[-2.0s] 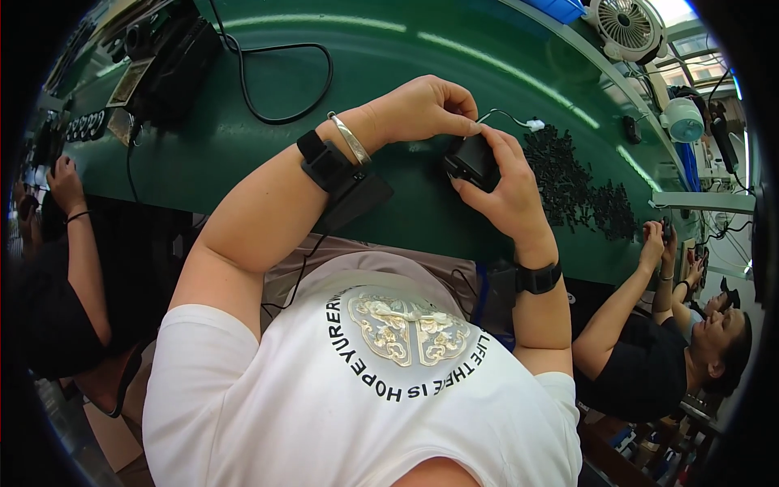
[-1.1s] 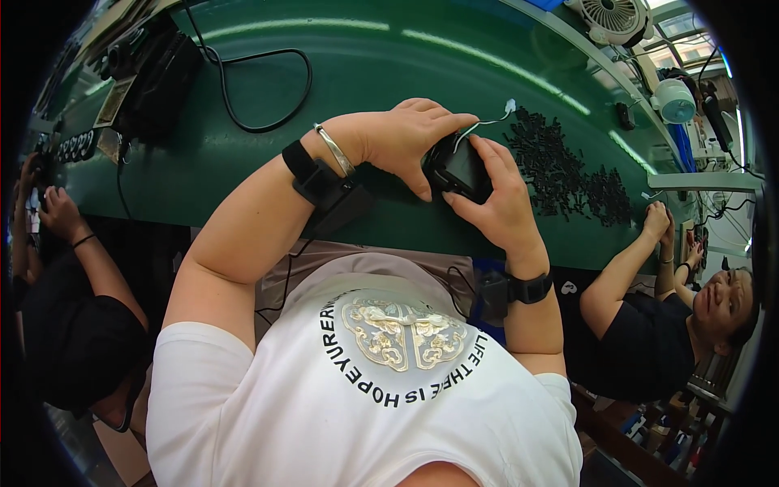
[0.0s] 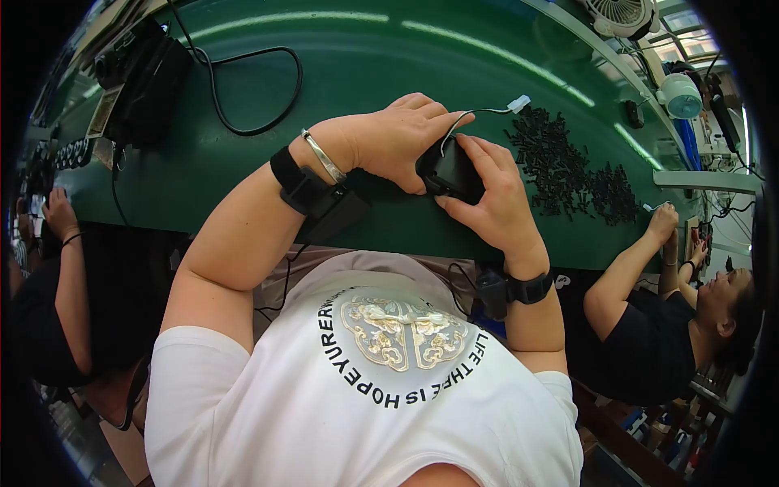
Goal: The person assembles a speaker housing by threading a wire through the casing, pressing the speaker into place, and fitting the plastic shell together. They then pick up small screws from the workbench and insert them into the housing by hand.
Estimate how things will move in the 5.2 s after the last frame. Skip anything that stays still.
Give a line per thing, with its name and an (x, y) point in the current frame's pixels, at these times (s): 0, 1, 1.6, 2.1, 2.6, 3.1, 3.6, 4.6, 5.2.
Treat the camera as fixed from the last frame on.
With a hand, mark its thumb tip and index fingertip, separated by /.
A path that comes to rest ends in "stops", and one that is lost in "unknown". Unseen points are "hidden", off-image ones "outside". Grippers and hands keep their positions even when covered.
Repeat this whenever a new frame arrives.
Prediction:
black speaker housing with white wire: (452, 170) (451, 169) (448, 166) (456, 171) (459, 166) (465, 163) (465, 138) (436, 151) (435, 150)
left hand: (413, 179)/(473, 114) (421, 188)/(451, 130) (419, 191)/(452, 121) (415, 188)/(461, 111) (428, 190)/(466, 99) (442, 199)/(477, 104) (443, 161)/(444, 86) (423, 145)/(434, 117) (430, 137)/(430, 124)
right hand: (450, 196)/(462, 135) (449, 198)/(462, 135) (449, 194)/(464, 135) (451, 197)/(468, 139) (455, 196)/(472, 136) (474, 184)/(471, 136) (484, 144)/(466, 116) (445, 169)/(447, 123) (443, 140)/(439, 129)

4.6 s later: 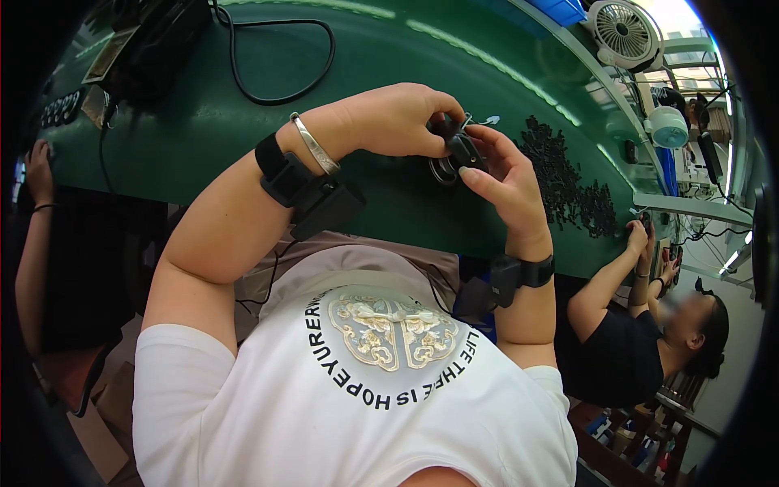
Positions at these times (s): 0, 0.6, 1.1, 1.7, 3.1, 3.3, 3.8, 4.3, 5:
black speaker housing with white wire: (454, 151) (452, 150) (459, 152) (458, 169) (444, 178) (440, 185) (430, 179) (438, 176) (428, 181)
left hand: (443, 143)/(454, 118) (449, 136)/(447, 124) (440, 157)/(459, 114) (434, 185)/(486, 104) (440, 152)/(438, 139) (431, 199)/(444, 172) (412, 207)/(434, 171) (415, 208)/(441, 173) (409, 211)/(444, 176)
right hand: (464, 169)/(466, 126) (466, 141)/(457, 130) (471, 153)/(462, 130) (455, 201)/(473, 142) (433, 201)/(462, 149) (424, 217)/(455, 159) (437, 156)/(437, 136) (449, 183)/(454, 147) (445, 208)/(461, 158)

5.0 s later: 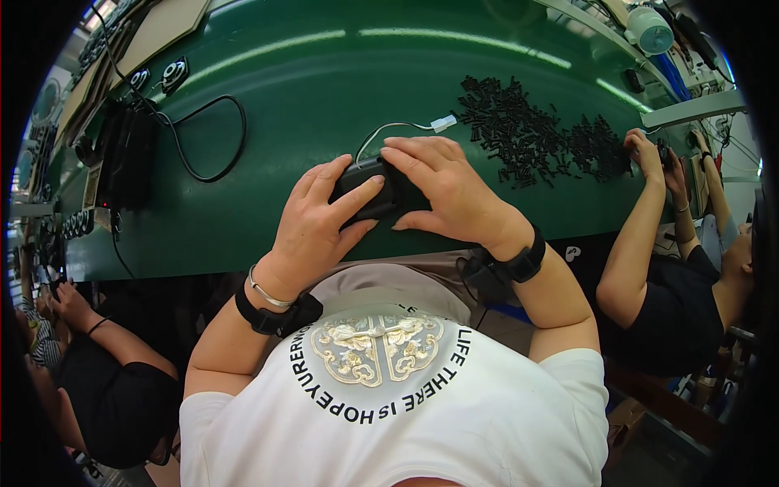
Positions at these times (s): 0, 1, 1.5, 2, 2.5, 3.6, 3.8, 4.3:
right hand: (402, 210)/(388, 157) (394, 155)/(392, 152) (444, 146)/(444, 136) (479, 139)/(479, 132) (407, 204)/(408, 196) (495, 143)/(500, 130) (483, 150)/(486, 135) (491, 143)/(494, 133)

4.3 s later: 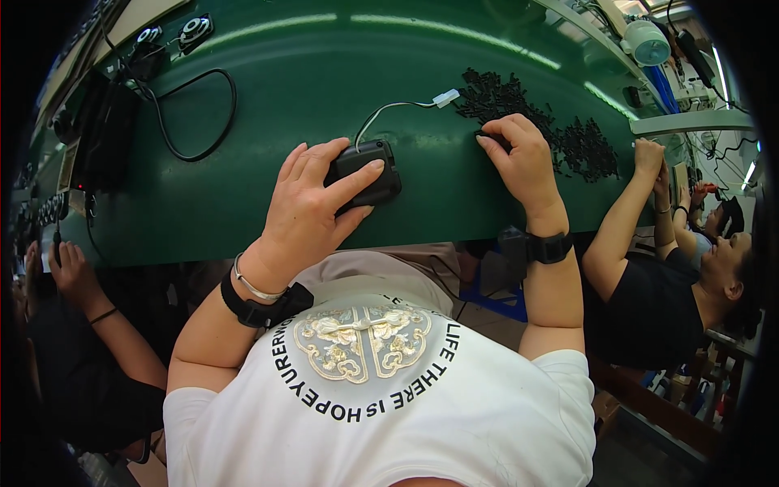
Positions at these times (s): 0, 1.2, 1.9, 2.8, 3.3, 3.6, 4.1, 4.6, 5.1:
black speaker housing with white wire: hidden (352, 178) (356, 177) (343, 183) (346, 183) (353, 174) (366, 153) outside outside
right hand: (487, 137)/(490, 127) (374, 201)/(374, 192) (481, 126)/(484, 121) (346, 151)/(352, 142) (344, 149)/(354, 132) (405, 89)/(417, 83) (461, 258)/(429, 238) (405, 235)/(385, 219) (406, 228)/(380, 204)

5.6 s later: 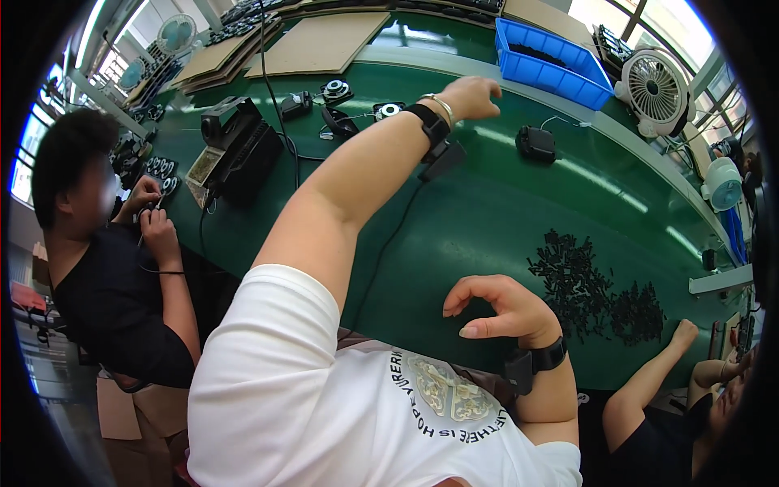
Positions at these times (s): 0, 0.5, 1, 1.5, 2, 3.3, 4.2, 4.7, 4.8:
black speaker housing with white wire: (335, 93) (335, 93) (349, 90) (335, 71) (315, 68) (446, 313) (400, 317) (433, 322) (436, 322)
left hand: (494, 113)/(493, 96) (342, 102)/(333, 81) (342, 107)/(332, 99) (338, 90)/(323, 92) (319, 76)/(315, 79) (388, 292)/(418, 241) (379, 313)/(409, 279) (425, 327)/(450, 311) (429, 332)/(452, 320)
right hand: (460, 339)/(450, 312) (456, 337)/(446, 310) (452, 337)/(445, 305) (451, 333)/(446, 300) (454, 325)/(451, 293) (459, 319)/(471, 264) (445, 333)/(450, 283) (431, 340)/(470, 282) (433, 342)/(473, 281)

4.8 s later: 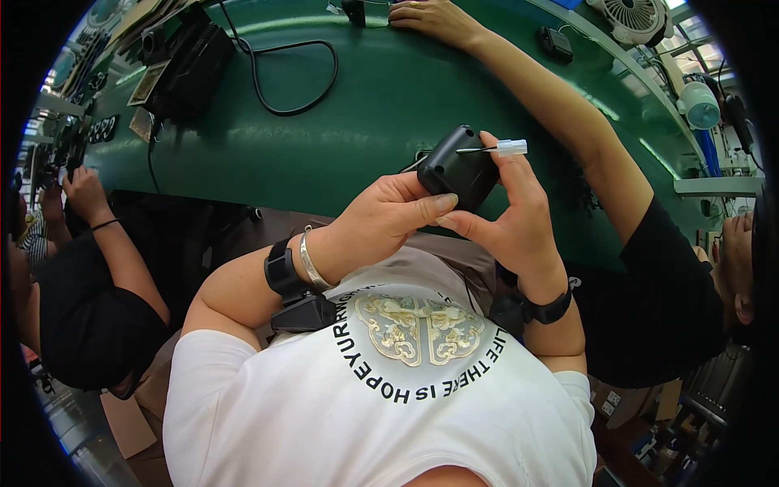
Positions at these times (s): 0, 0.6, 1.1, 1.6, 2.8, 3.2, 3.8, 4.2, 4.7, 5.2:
black speaker housing with white wire: (459, 170) (472, 163) (455, 172) (458, 180) (448, 181) (446, 184) (443, 182) (434, 189) (439, 189) (440, 188)
left hand: (442, 198)/(463, 185) (464, 143)/(465, 121) (466, 124)/(465, 112) (450, 160)/(452, 144) (419, 198)/(457, 127) (424, 206)/(448, 143) (422, 214)/(448, 170) (416, 220)/(443, 189) stops
right hand: (444, 214)/(481, 134) (468, 187)/(480, 112) (459, 197)/(461, 136) (459, 204)/(459, 141) (460, 206)/(456, 146) (465, 210)/(454, 147) (442, 209)/(463, 154) (463, 223)/(465, 156) (461, 209)/(439, 152) (463, 207)/(441, 156)

